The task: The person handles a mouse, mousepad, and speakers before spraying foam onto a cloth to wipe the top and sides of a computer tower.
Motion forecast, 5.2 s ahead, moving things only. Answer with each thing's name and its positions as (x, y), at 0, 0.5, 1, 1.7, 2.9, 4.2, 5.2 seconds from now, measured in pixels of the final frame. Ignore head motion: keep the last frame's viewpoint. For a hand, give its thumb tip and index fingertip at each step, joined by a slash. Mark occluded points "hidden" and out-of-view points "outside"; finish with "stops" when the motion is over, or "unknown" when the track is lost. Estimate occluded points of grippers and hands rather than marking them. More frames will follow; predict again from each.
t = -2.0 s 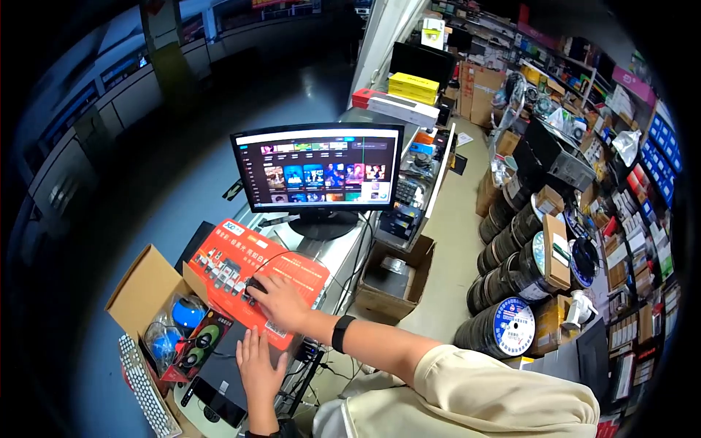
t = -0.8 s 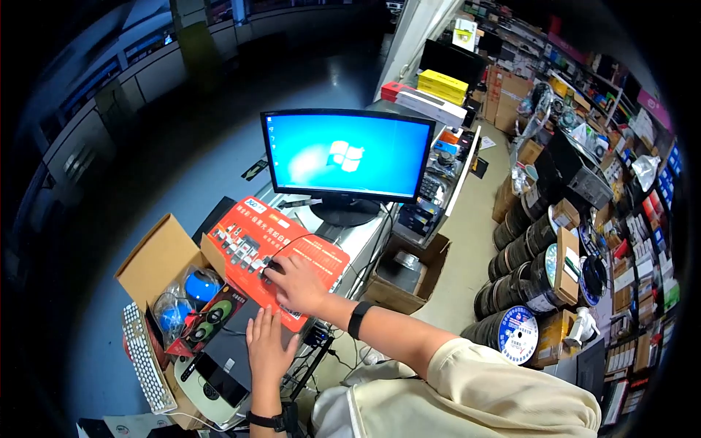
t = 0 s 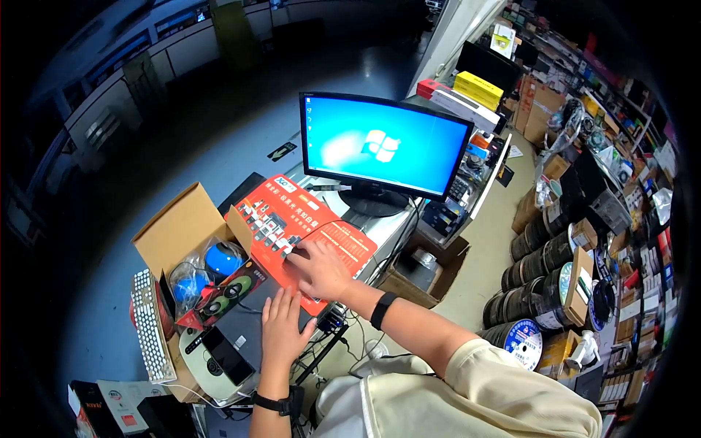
right hand: (305, 279)/(292, 258) (304, 278)/(292, 257) (305, 277)/(294, 256) (306, 276)/(294, 255) (371, 269)/(374, 252) (346, 238)/(356, 229) (306, 257)/(319, 236)

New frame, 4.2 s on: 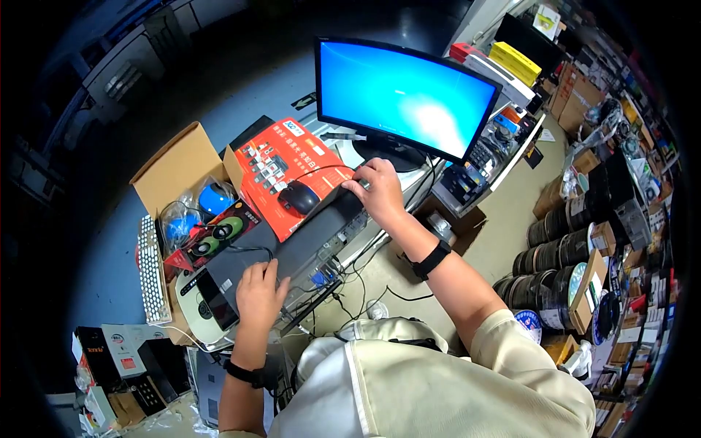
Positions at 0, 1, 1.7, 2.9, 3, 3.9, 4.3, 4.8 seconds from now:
black wired mouse: (299, 198) (303, 188) (374, 142) (376, 169) (376, 170) (379, 175) stops
red printed mousepad: (291, 175) (296, 185) (339, 167) (351, 166) (353, 161) (365, 174) stops
open box of blue speakers: (197, 208) (197, 208) (197, 208) (197, 208) (197, 208) (199, 209) (138, 266) (169, 367)
left hand: (284, 281)/(275, 261) (278, 229)/(265, 226) (347, 201)/(330, 174) (398, 190)/(370, 171) (394, 179)/(374, 156) (162, 247)/(178, 241) (123, 313)/(136, 300) (175, 405)/(180, 394)
right hand: (345, 186)/(357, 178) (301, 203)/(318, 182) (372, 152)/(378, 138) (375, 177)/(383, 157) (376, 177)/(384, 155) (228, 189)/(237, 188) (162, 261)/(175, 267) (191, 373)/(191, 363)

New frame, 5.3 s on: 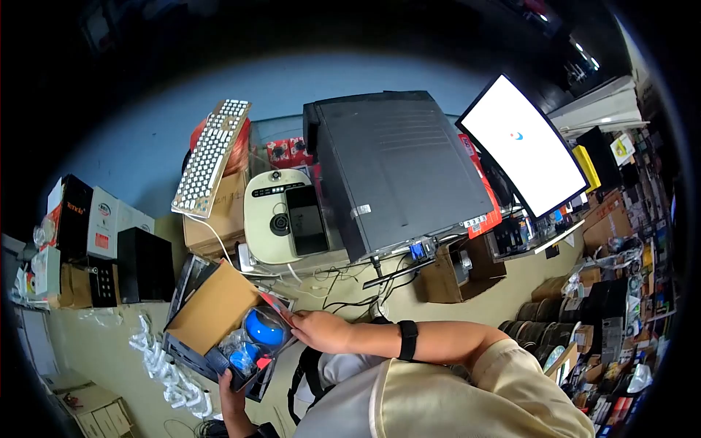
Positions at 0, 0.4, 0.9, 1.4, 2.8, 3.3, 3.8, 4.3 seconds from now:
open box of blue speakers: (235, 328) (238, 320) (238, 299) (253, 289) (317, 208) (315, 222) (296, 239) (294, 236)
left hand: (223, 372)/(225, 356) (223, 363)/(235, 352) (218, 347)/(231, 329) (221, 335)/(231, 314) (281, 273)/(292, 248) (283, 289)/(284, 259) (267, 310)/(276, 278) (260, 304)/(271, 276)
right hand: (293, 332)/(287, 316) (298, 329)/(286, 295) (375, 319)/(372, 295) (427, 316)/(424, 295) (433, 239)/(431, 242) (428, 239)/(430, 243) (428, 241)/(429, 243) (460, 223)/(453, 231)

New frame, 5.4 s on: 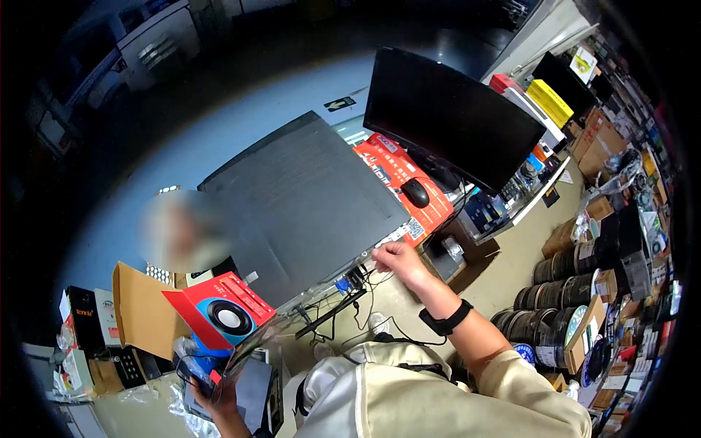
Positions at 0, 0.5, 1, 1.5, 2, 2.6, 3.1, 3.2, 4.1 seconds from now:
open box of blue speakers: (194, 325) (182, 336) (182, 318) (196, 324) (275, 220) (299, 202) (299, 202) (299, 202) hidden
left hand: (187, 381)/(201, 352) (178, 390)/(189, 361) (171, 374)/(187, 346) (181, 379)/(200, 349) (234, 261)/(252, 252) (238, 248)/(235, 238) (262, 299)/(243, 278) (248, 299)/(238, 281) outside
right hand: (373, 250)/(375, 261) (371, 266)/(372, 270) (374, 274)/(375, 275) (361, 265)/(365, 264) (396, 253)/(397, 251) (397, 214)/(407, 196) (391, 222)/(400, 209) (392, 226)/(400, 215) outside

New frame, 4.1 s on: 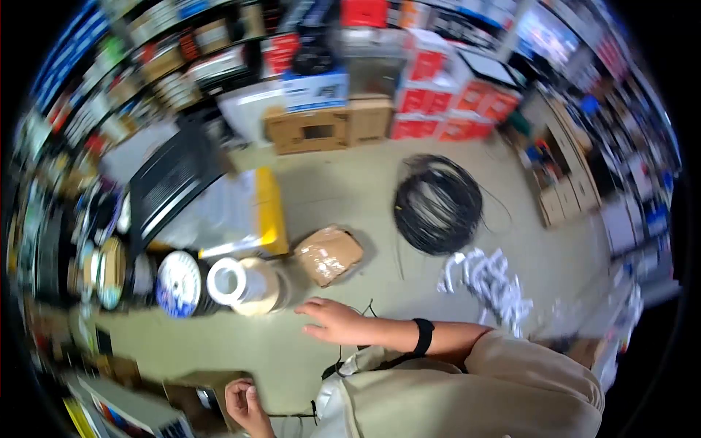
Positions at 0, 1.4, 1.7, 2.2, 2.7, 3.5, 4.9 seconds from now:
left hand: (248, 386)/(249, 390) (583, 217)/(581, 221) (603, 209)/(603, 209) (607, 179)/(608, 178) (629, 217)/(631, 218) (636, 206)/(637, 207) (636, 199)/(636, 198)
right hand: (305, 331)/(299, 312) (579, 307)/(577, 307) (594, 281)/(592, 280) (613, 224)/(612, 223) (629, 226)/(628, 226) (634, 213)/(633, 213) (632, 201)/(631, 200)

